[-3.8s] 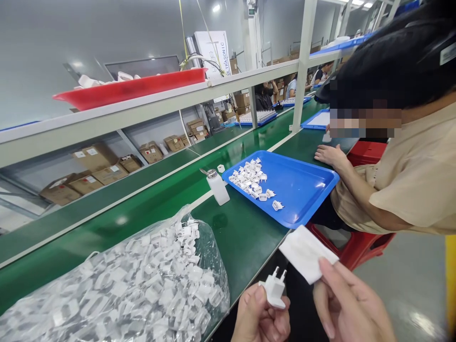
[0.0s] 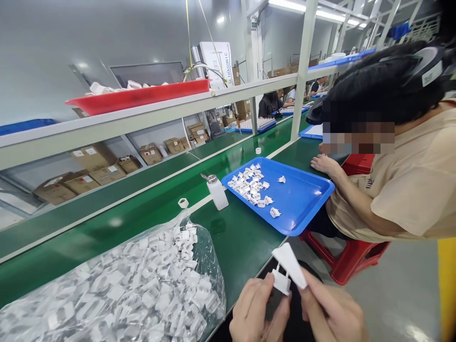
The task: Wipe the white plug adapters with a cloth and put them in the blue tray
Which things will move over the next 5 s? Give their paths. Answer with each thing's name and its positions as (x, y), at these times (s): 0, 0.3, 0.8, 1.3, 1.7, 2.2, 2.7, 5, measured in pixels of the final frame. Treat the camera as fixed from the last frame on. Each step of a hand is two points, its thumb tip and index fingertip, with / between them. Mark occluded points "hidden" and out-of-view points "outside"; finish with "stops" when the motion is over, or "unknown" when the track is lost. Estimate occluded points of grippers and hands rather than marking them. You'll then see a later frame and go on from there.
white wiping cloth: (290, 263) (279, 283) (307, 269) (330, 258) (322, 261) (272, 228) (255, 193) (262, 205)
white plug adapter: (281, 282) (281, 273) (281, 259) (281, 246) (279, 207) stops
small plastic dispenser bottle: (217, 193) (217, 193) (217, 193) (217, 193) (217, 193) (213, 192) (225, 182) hidden
left hand: (283, 288)/(276, 278) (278, 282)/(280, 279) (279, 279)/(267, 266) (281, 246)/(283, 250) (278, 215)/(279, 196) (222, 192)/(209, 190) (227, 184)/(221, 175) unknown
right hand: (305, 289)/(291, 265) (303, 304)/(287, 280) unknown

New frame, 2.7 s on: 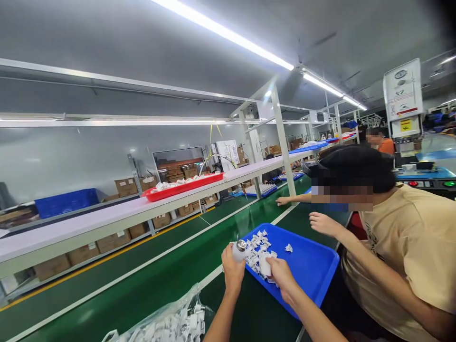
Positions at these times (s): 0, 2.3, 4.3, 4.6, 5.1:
white wiping cloth: (266, 264) (270, 276) outside outside outside
small plastic dispenser bottle: (239, 251) hidden (232, 261) stops
white plug adapter: hidden hidden hidden (228, 337) (242, 329)
right hand: (263, 252)/(263, 252) (276, 268)/(272, 267) outside outside outside

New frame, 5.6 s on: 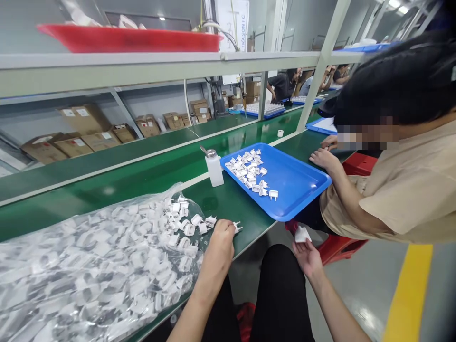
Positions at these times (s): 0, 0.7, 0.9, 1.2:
white wiping cloth: (302, 235) (271, 237) (252, 216) (234, 235)
left hand: (228, 234)/(240, 236) (235, 232)/(231, 221) (230, 239)/(234, 228) (225, 243)/(235, 234)
right hand: (308, 234)/(302, 232) (281, 237)/(274, 239) (252, 229)/(246, 222) (241, 249)/(226, 236)

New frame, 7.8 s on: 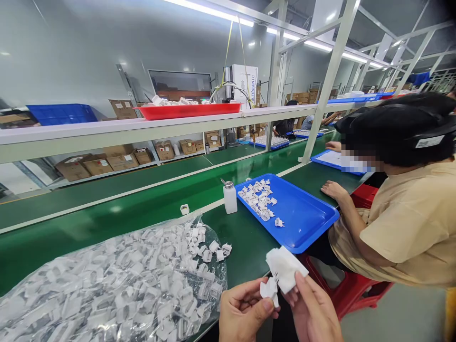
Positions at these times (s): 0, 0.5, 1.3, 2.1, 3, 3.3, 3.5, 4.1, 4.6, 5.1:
white wiping cloth: (286, 267) (278, 270) (281, 273) hidden hidden hidden hidden (287, 280) (284, 275) (257, 262)
white plug adapter: (269, 290) (270, 284) (269, 283) hidden (280, 223) (280, 223) (280, 223) (280, 223) (280, 223) hidden
white plug adapter: (227, 249) (227, 249) (227, 249) (227, 249) (227, 249) (227, 249) (227, 249) (238, 254) (247, 258) hidden
left hand: (276, 302)/(270, 282) (273, 298)/(265, 277) (264, 295)/(264, 279) (296, 236)/(286, 207) unknown
right hand: (295, 276)/(286, 281) (284, 285)/(271, 277) (284, 289)/(272, 291) unknown

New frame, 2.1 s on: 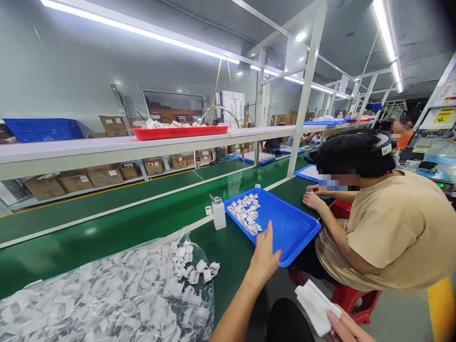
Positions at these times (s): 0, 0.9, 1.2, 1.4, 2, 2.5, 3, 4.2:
white wiping cloth: hidden hidden hidden hidden (273, 299) (270, 294) (245, 282) (257, 297)
white plug adapter: (214, 268) (214, 268) (214, 268) (214, 268) (226, 274) (236, 279) hidden (238, 284)

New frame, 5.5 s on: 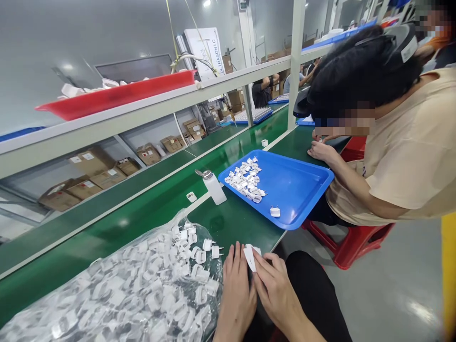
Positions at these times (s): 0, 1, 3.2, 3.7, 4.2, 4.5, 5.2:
white wiping cloth: (251, 256) (241, 245) hidden hidden (296, 252) (312, 250) (294, 278)
white plug adapter: hidden (245, 253) (249, 285) (240, 301) (244, 301) (256, 247) (288, 211)
left hand: (247, 274)/(246, 247) (242, 278)/(246, 248) (253, 301)/(259, 277) (245, 304)/(253, 272) (239, 296)/(257, 272) (260, 240)/(260, 235) (266, 250)/(280, 248)
right hand: (257, 273)/(248, 251) (247, 251)/(235, 249) unknown

